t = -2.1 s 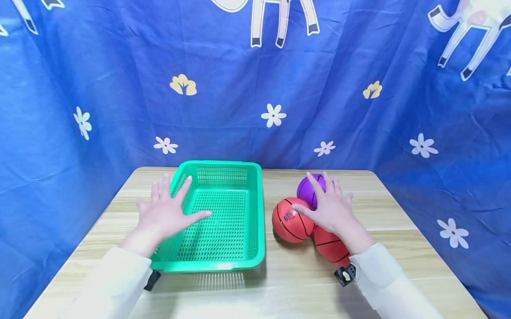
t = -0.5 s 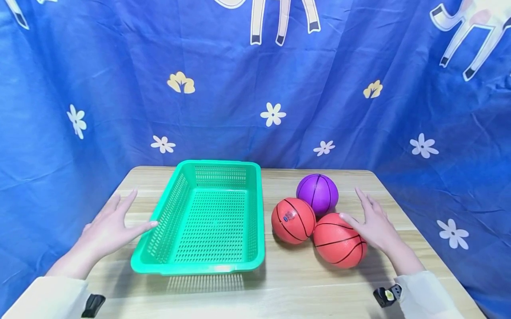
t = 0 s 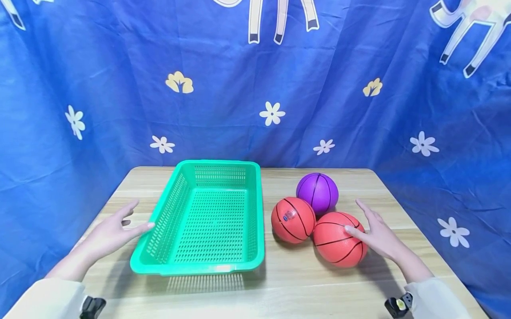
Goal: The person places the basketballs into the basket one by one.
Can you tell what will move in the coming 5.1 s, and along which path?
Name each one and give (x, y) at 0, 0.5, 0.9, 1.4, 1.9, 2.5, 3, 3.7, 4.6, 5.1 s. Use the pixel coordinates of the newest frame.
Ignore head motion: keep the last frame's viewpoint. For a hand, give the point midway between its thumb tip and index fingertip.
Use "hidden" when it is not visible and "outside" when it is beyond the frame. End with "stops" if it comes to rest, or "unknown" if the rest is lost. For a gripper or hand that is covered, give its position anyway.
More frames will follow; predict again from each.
orange-red basketball: (340, 239) (340, 239) (340, 239) (341, 240) (344, 240) (349, 215) (328, 197) (281, 183) (231, 176) (210, 179)
left hand: (129, 211) (132, 221) (134, 223) stops
right hand: (339, 214) (340, 224) (339, 228) (340, 231) (342, 232) (350, 208) (328, 189) (281, 175) (226, 167) (203, 169)

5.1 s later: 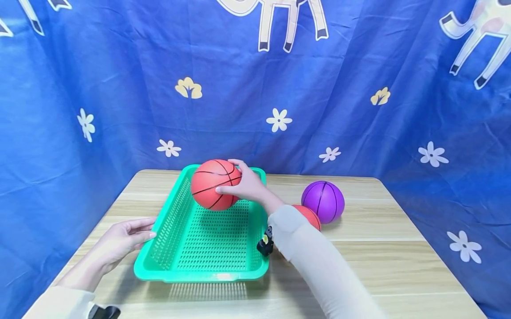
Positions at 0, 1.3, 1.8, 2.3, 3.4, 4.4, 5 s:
orange-red basketball: (216, 184) (211, 197) (210, 197) stops
right hand: (209, 174) (200, 187) (201, 182) (203, 172) (247, 165) (302, 166) (314, 180)

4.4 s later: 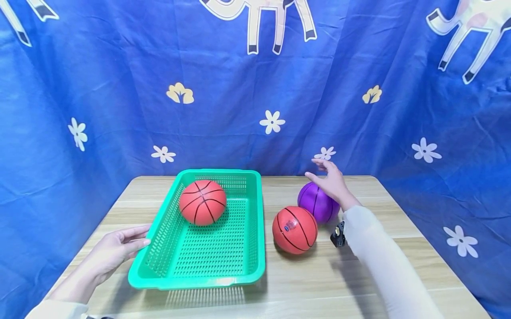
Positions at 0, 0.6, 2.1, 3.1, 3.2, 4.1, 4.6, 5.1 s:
purple basketball: (318, 203) (318, 203) (321, 202) (322, 172) (320, 169) (282, 157) (249, 169) (218, 189)
right hand: (297, 167) (309, 181) (316, 197) (319, 165) (317, 163) (280, 149) (245, 158) (213, 177)

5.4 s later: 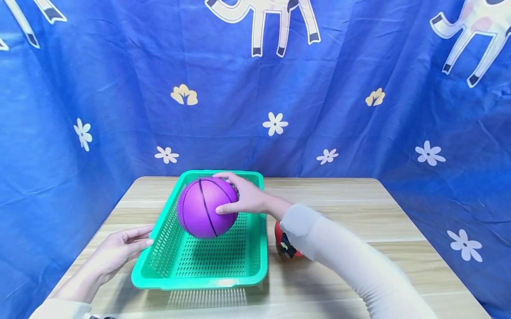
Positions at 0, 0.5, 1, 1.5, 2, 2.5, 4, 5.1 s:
purple basketball: (208, 207) (192, 233) (191, 247) (191, 250) stops
right hand: (200, 193) (181, 219) (178, 235) (177, 237) (180, 229) (197, 199) (274, 189) (291, 215)

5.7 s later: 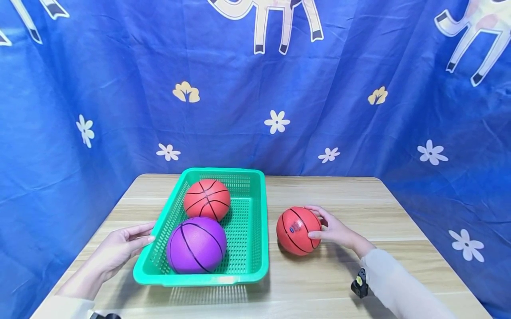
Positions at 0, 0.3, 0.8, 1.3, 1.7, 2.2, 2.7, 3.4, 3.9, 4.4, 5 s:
red basketball with blue logo: (299, 231) (300, 232) (304, 222) (304, 201) (290, 191) (264, 190) (241, 200) (236, 205) stops
right hand: (293, 221) (293, 223) (298, 214) (300, 192) (287, 181) (260, 179) (236, 187) (226, 193) (227, 197) (234, 201) (237, 193)

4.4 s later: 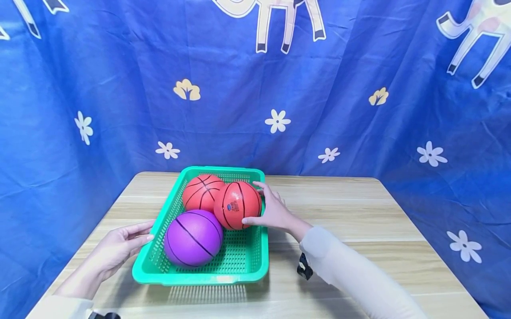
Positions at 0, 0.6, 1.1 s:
right hand: (233, 200) (237, 192) (252, 190)

